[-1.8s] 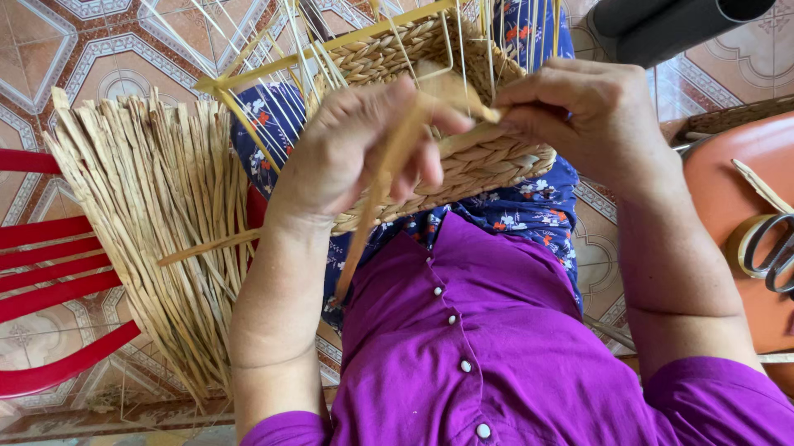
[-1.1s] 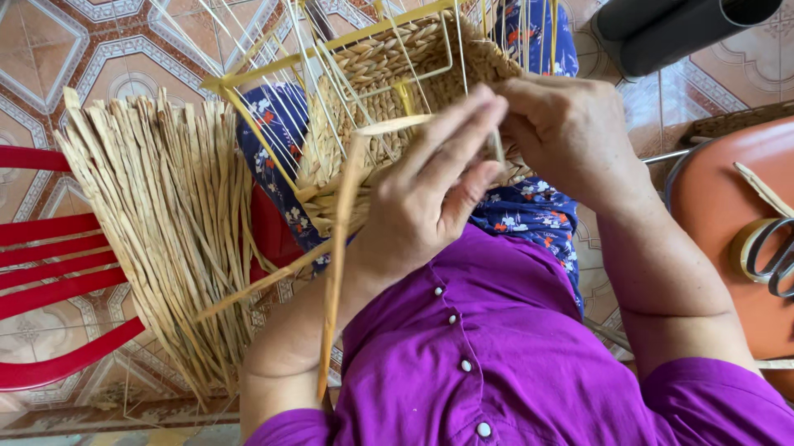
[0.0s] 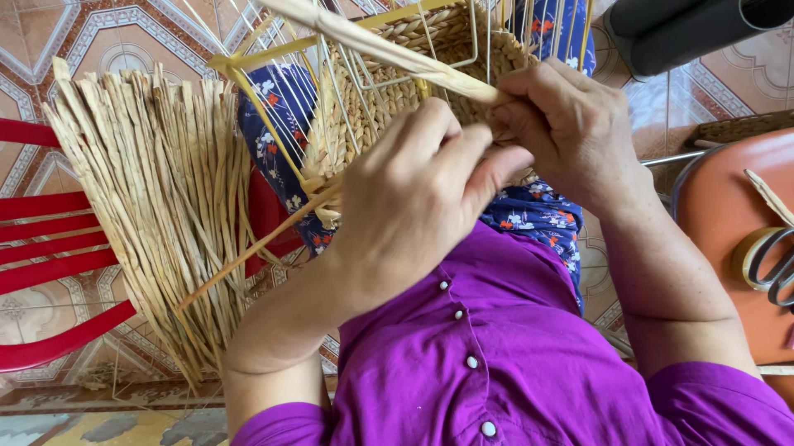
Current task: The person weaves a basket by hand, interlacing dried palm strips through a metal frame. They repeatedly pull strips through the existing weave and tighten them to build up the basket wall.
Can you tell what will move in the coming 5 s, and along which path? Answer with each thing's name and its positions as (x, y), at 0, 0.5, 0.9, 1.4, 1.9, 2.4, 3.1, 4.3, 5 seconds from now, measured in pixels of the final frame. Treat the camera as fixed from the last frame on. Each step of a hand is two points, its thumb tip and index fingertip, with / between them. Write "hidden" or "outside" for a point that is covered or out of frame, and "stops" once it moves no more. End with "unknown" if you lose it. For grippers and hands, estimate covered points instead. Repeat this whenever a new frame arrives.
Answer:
woven basket on metal frame: (403, 99) (406, 103) (404, 99) (414, 95) (417, 93) (422, 94) (422, 93) (412, 103) (418, 89)
dried palm strip: (372, 47) (331, 106) (290, 198) (440, 145) (507, 52) (279, 180) (228, 227) (405, 54) (488, 39)
dried palm strip: (267, 240) (364, 200) (441, 168) (307, 265) (265, 213) (418, 177) hidden hidden (407, 217)
left hand: (526, 153)/(491, 124) (510, 150)/(502, 119) (419, 166)/(408, 133) (412, 143)/(442, 141) (462, 110)/(461, 105) (392, 169)/(381, 145) (407, 179)/(396, 155) (435, 175)/(430, 169) (408, 116)/(400, 119)
right hand: (493, 105)/(511, 95) (500, 95)/(500, 92) (486, 103)/(502, 98) (473, 143)/(470, 110) (489, 105)/(494, 93) (470, 119)/(478, 110) (453, 161)/(442, 127) (454, 112)/(465, 100) (425, 178)/(440, 120)

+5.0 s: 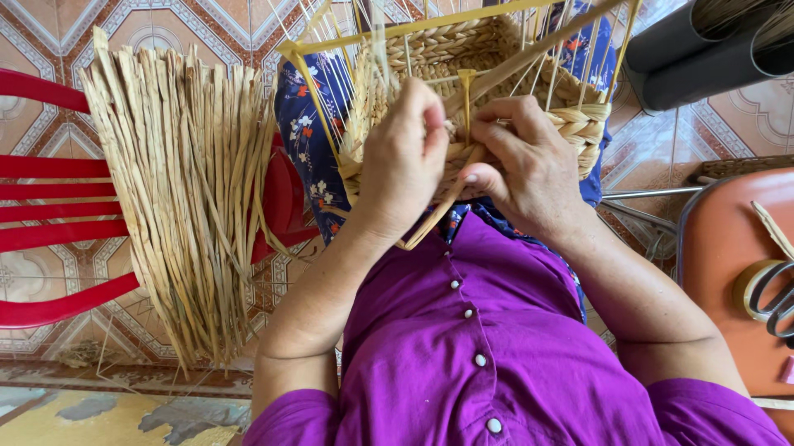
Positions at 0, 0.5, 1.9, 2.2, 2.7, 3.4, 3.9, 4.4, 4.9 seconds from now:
dried palm strip: (533, 52) (492, 84) (359, 164) (371, 172) (292, 202) (404, 158) (459, 72) (392, 163) (349, 146)
dried palm strip: (434, 217) (444, 215) (215, 210) (270, 219) (286, 254) (283, 222) (280, 199) (401, 190) (388, 198)
left hand: (442, 118)/(436, 120) (414, 138)/(408, 117) (369, 119)/(411, 130) (441, 137)/(453, 129) (423, 175)/(412, 150) (394, 182)/(382, 150) (436, 142)/(435, 141) (372, 181)/(356, 161) (369, 199)/(341, 168)
right hand: (455, 180)/(474, 126) (620, 153)/(593, 118) (466, 157)/(463, 129) (479, 144)/(485, 131) (470, 149)/(454, 129) (431, 161)/(428, 139) (463, 122)/(466, 108) (430, 132)/(441, 125) (411, 155)/(410, 138)

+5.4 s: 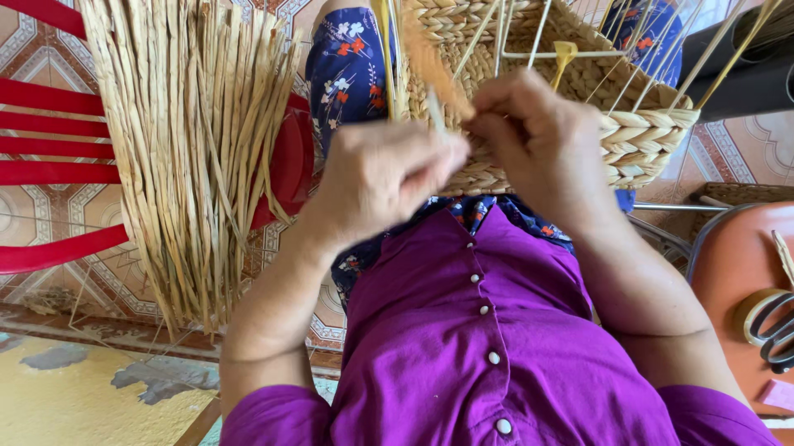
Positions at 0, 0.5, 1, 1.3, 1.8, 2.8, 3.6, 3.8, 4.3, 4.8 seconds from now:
woven basket on metal frame: (527, 74) (526, 74) (521, 79) (518, 78) (523, 81) (514, 88) (484, 103) (471, 107) (492, 91) (492, 91)
dried palm strip: (428, 62) (399, 151) (375, 131) (344, 94) (313, 104) (333, 111) (367, 98) (317, 145) (362, 116) (362, 116)
dried palm strip: (409, 186) (393, 193) hidden hidden hidden (324, 176) (329, 201) (332, 179) stops
left hand: (465, 148)/(461, 143) (380, 160)/(371, 130) (379, 182)/(346, 144) (423, 122)/(432, 77) (432, 155)/(427, 149) (238, 101)/(253, 101) (372, 110)/(370, 102) (344, 154)/(334, 161) (203, 134)/(190, 138) (163, 126)/(170, 115)
right hand: (479, 109)/(485, 101) (455, 122)/(465, 115) (428, 142)/(429, 122) (452, 125)/(452, 111) (439, 118)/(434, 113) (399, 138)/(395, 119) (397, 118)/(393, 114) (453, 130)/(433, 116) (534, 142)/(526, 143) (523, 147)/(518, 126)

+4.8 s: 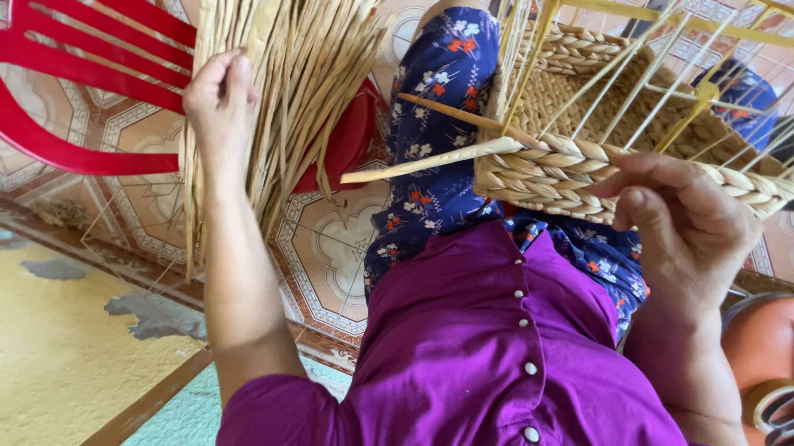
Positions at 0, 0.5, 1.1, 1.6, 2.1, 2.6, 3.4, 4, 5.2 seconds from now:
woven basket on metal frame: (627, 118) (627, 118) (627, 118) (631, 126) (635, 126) (637, 126) (666, 125) (651, 113) (579, 111)
dried palm strip: (457, 113) (457, 113) (457, 113) (487, 125) (463, 114) (439, 102) (611, 176) (743, 232) (682, 195)
dried palm strip: (424, 162) (424, 162) (424, 162) (451, 168) (450, 162) (486, 162) (472, 142) outside (777, 145)
dried palm strip: (257, 37) (458, 203) (231, 80) (325, 130) (332, 111) (351, 108) (333, 134) (588, 294) (642, 355)
left hand: (243, 70)/(251, 60) (401, 210)/(407, 158) (250, 119)/(256, 72) (476, 128)/(475, 114) (492, 136)/(493, 123) (489, 206)/(488, 118) (500, 126)/(507, 119) outside (709, 163)/(722, 152)
right hand: (630, 179)/(629, 159) (552, 223)/(574, 214) (558, 138)/(573, 122) (526, 132)/(539, 124) (532, 137)/(541, 115) (527, 139)/(536, 123) (521, 130)/(542, 128) outside (757, 175)/(767, 177)

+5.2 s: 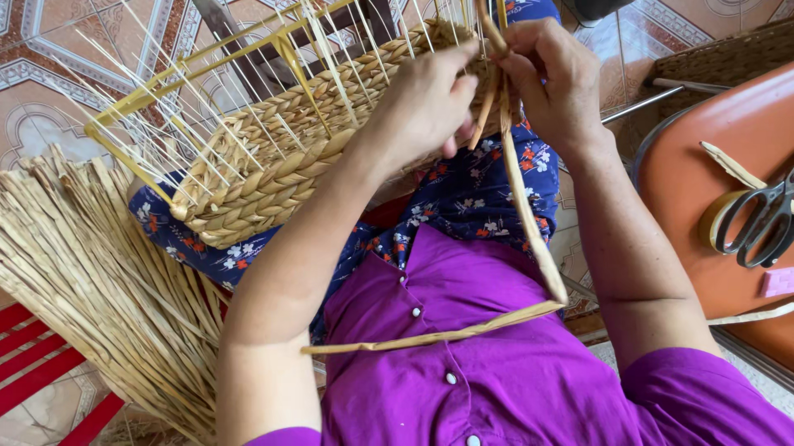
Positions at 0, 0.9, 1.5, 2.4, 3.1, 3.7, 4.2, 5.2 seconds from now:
woven basket on metal frame: (329, 130) (337, 132) (332, 130) (333, 132) (331, 128) (331, 131) (333, 125) (351, 115)
dried palm strip: (485, 105) hidden hidden (453, 122) (461, 110) (436, 54) (430, 84) (426, 86)
dried palm strip: (489, 27) (464, 32) (448, 36) hidden hidden hidden hidden hidden
dried palm strip: (546, 273) (524, 278) (359, 147) (299, 154) hidden hidden hidden (422, 182)
left hand: (468, 74)/(477, 50) (474, 124)/(466, 76) (439, 77)/(460, 65) (414, 100)/(419, 79) (480, 132)/(440, 75) (423, 89)/(434, 64) (432, 91)/(416, 89) (55, 276)/(44, 281)
right hand: (510, 53)/(516, 50) (506, 52)/(502, 33) (471, 66)/(479, 58) (465, 76)/(470, 60) (467, 56)/(485, 50) (454, 65)/(460, 61) (456, 78)/(453, 67) unknown

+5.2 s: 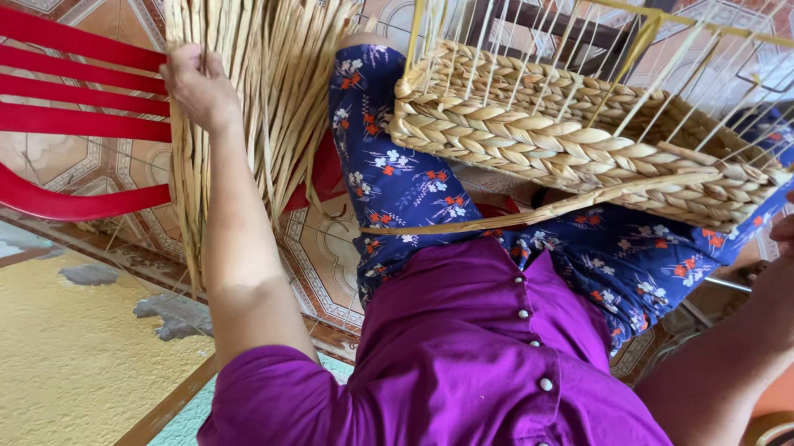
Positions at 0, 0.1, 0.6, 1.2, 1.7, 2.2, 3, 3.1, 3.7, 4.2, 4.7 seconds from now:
woven basket on metal frame: (583, 124) (583, 124) (583, 124) (583, 124) (561, 117) (560, 118) stops
dried palm strip: (686, 152) (686, 152) (686, 152) (686, 152) (733, 165) hidden hidden hidden hidden hidden hidden
dried palm strip: (540, 214) (540, 214) (540, 214) (540, 214) (540, 214) (540, 214) (575, 191) (581, 187) (607, 169) (507, 207) (400, 110)
dried palm strip: hidden hidden outside (516, 138) (509, 141) (510, 120) hidden hidden hidden (498, 95) (488, 108)
left hand: (211, 48)/(202, 45) (215, 54)/(205, 52) outside (635, 227)/(684, 184) (742, 164)/(749, 149) (705, 165)/(705, 149) (651, 157)/(668, 147) (640, 133)/(631, 132) (760, 117)/(738, 119) (629, 136)/(630, 124) (640, 131)/(649, 112)

